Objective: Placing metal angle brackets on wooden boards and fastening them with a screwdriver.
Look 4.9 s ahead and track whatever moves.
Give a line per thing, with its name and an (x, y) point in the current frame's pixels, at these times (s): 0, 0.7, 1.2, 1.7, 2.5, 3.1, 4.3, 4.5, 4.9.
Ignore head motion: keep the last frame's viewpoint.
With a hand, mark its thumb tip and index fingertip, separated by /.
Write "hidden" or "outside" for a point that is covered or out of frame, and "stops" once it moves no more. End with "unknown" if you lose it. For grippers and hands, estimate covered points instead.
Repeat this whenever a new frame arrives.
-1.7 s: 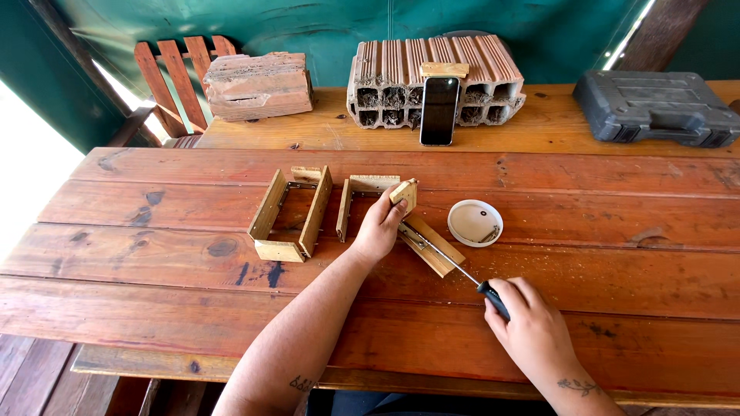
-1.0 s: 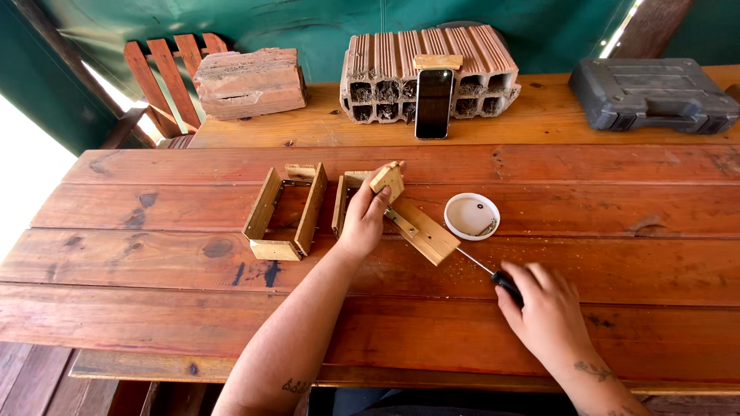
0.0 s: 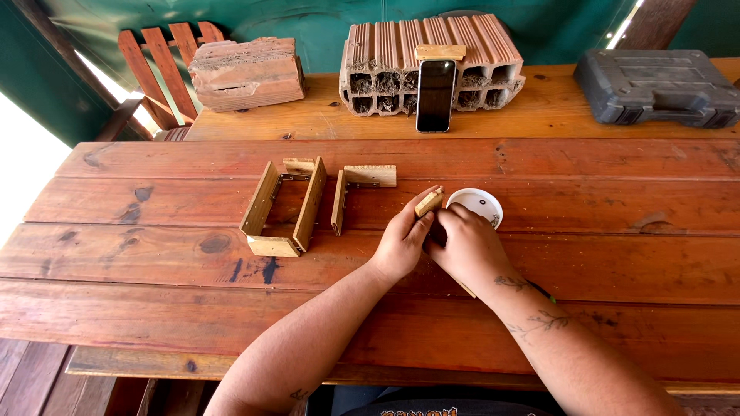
long wooden board with metal angle bracket: (458, 281) (446, 273) (452, 271) (447, 264) (439, 253) (441, 250) (467, 234) (467, 236) (452, 238)
small wooden plate with holes: (429, 203) (426, 203) (426, 205) (423, 205) (416, 204) (507, 177) (535, 228) stops
left hand: (431, 214)/(438, 185) (431, 211)/(436, 186) (430, 214)/(438, 189) (426, 214)/(433, 192) (421, 220)/(427, 183) (409, 228)/(429, 191) (437, 229)/(450, 189) (436, 218)/(459, 188) (420, 210)/(455, 191)
right hand: (429, 238)/(438, 233) (426, 236)/(428, 227) (429, 237)/(428, 232) (424, 235)/(428, 234) (462, 215)/(467, 206) (528, 175)/(532, 157) (457, 270)/(475, 236) (454, 272)/(475, 241) (435, 273)/(469, 241)

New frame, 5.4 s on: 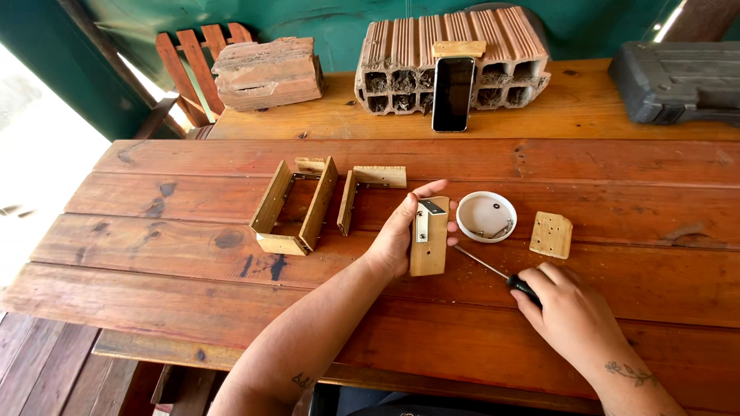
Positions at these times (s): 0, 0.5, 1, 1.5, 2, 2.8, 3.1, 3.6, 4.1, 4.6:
long wooden board with metal angle bracket: (429, 237) (400, 213) (403, 215) (405, 216) (405, 218) (403, 219) (405, 218) (405, 215) (399, 210) (401, 210)
left hand: (412, 197)/(444, 184) (370, 182)/(419, 179) (370, 180)/(425, 191) (387, 187)/(420, 189) (396, 187)/(420, 192) (401, 186)/(412, 202) (411, 194)/(416, 201) (409, 188)/(408, 205) (393, 178)/(402, 194) (402, 181)/(406, 199)
right hand: (517, 294)/(524, 284) (517, 298)/(516, 286) (528, 297)/(526, 283) (512, 299)/(511, 285) (511, 293)/(515, 278) (512, 294)/(510, 276) (523, 292)/(517, 276) (513, 289)/(524, 281) (507, 296)/(512, 293) (517, 285)/(502, 304)

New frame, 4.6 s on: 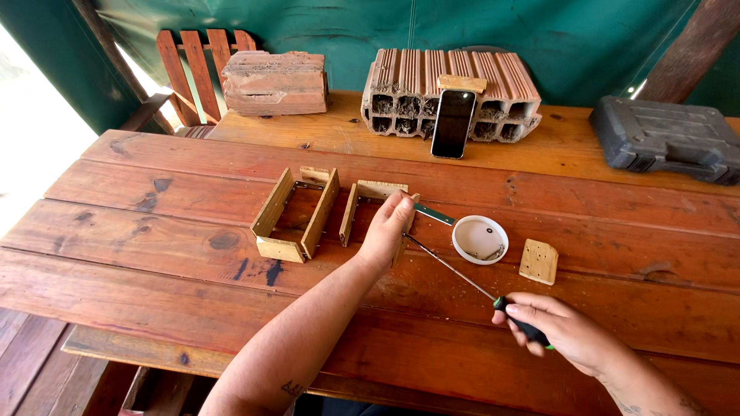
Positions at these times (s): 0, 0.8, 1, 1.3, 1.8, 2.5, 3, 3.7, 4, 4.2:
black and green screwdriver: (487, 295) (495, 294) (509, 293) (510, 308) (522, 299) (529, 304) (516, 321) (520, 308) (510, 323) (512, 308)
long wooden board with metal angle bracket: (406, 226) (404, 236) (411, 242) (415, 244) (424, 246) (424, 238) (421, 239) (419, 239) (421, 239) (415, 245)
left hand: (410, 198)/(410, 216) (402, 199)/(419, 208) (413, 204)/(422, 219) (421, 212)/(426, 228) (418, 210)/(435, 226) (417, 212)/(430, 231) (416, 227)/(427, 237) (412, 211)/(424, 234) (416, 217)/(432, 228) (414, 213)/(424, 232)
right hand: (509, 307)/(493, 325) (520, 315)/(509, 310) (532, 315)/(532, 288) (533, 319)/(511, 338) (537, 324)/(541, 306) (551, 319)/(548, 299) (533, 348)/(541, 337) (542, 327)/(543, 301) (533, 331)/(516, 355) (531, 329)/(535, 316)

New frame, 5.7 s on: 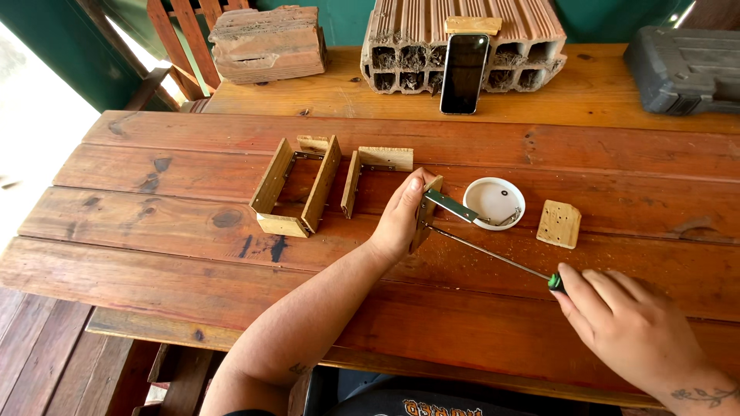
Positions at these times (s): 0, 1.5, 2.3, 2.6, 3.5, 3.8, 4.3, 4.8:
black and green screwdriver: (539, 275) (529, 283) (543, 269) (524, 286) (531, 279) (524, 278) (517, 266) (541, 260)
long wooden board with metal angle bracket: (425, 214) (417, 209) (426, 206) (421, 207) (422, 212) (420, 208) (408, 201) (448, 230)
left hand: (419, 176)/(434, 199) (400, 176)/(425, 194) (419, 173)/(433, 196) (420, 186)/(426, 201) (426, 178)/(431, 193) (424, 173)/(422, 194) (381, 155)/(420, 177) (439, 197)/(455, 209)
right hand: (559, 292)/(564, 270) (547, 307)/(547, 278) (566, 281)/(569, 263) (546, 301)/(532, 316) (548, 301)/(533, 301) (539, 292)/(548, 283) (528, 285)/(536, 268) (464, 229)/(463, 252)

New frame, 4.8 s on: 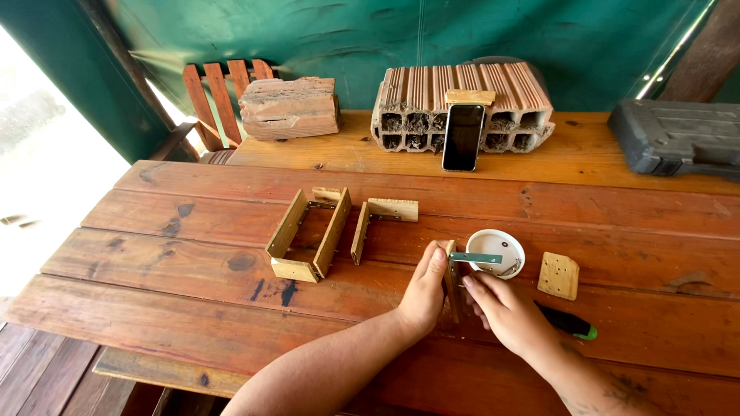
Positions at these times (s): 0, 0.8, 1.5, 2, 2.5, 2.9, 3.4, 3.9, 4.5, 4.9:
black and green screwdriver: (541, 312) (541, 312) (524, 306) (510, 313) (506, 310) (504, 313) (509, 326) (516, 333) (516, 327) (510, 332)
long wooden board with metal angle bracket: (451, 281) (441, 283) (430, 271) (411, 245) (418, 253) (417, 254) (422, 257) (434, 255) (433, 247) (421, 264)
left hand: (442, 249)/(458, 261) (412, 230)/(456, 250) (406, 215)/(453, 244) (393, 205)/(429, 214) (411, 216)/(431, 230) (412, 218)/(432, 233) (426, 223)/(455, 236) (439, 231)/(458, 244) (434, 227)/(452, 242) (428, 221)/(438, 251)
right hand: (466, 280)/(467, 302) (488, 271)/(490, 265) (545, 332)/(550, 310) (533, 340)/(532, 334) (527, 338)/(532, 324) (526, 342)/(529, 327) (535, 351)/(522, 352) (536, 345)/(512, 354) (532, 345)/(516, 329) (522, 350)/(514, 361)

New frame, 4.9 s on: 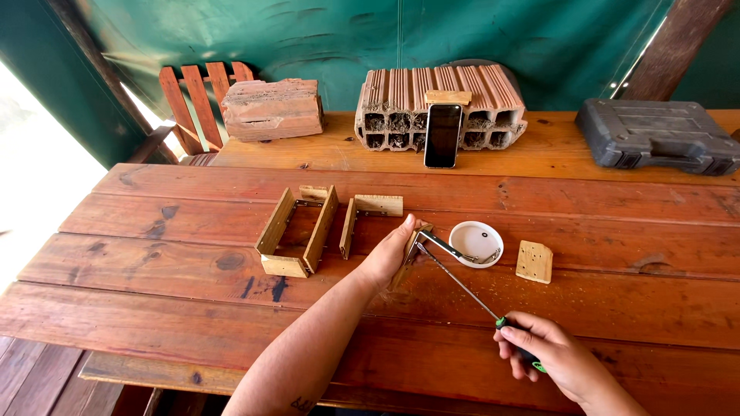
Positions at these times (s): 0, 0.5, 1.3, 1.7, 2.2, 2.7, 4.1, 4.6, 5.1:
black and green screwdriver: (493, 314) (503, 304) (505, 311) (505, 313) (505, 312) (508, 315) (509, 302) (506, 314) (511, 309)
long wooden board with metal angle bracket: (408, 254) (422, 259) (418, 256) (419, 258) (423, 246) stops
left hand: (413, 214)/(424, 242) (426, 254)/(441, 251) (433, 256)/(438, 250) (434, 257)/(440, 253) (431, 254)/(429, 256) (427, 250)/(421, 251) (424, 246)/(433, 239) (428, 247)/(431, 240) (427, 250)/(420, 254)
right hand: (504, 332)/(496, 343) (515, 321)/(504, 335) (512, 332)/(517, 337) (517, 338)/(518, 327) (520, 334)/(517, 324) (527, 328)/(505, 336) (523, 325)/(521, 302) (528, 325)/(508, 334) (527, 330)/(510, 323)

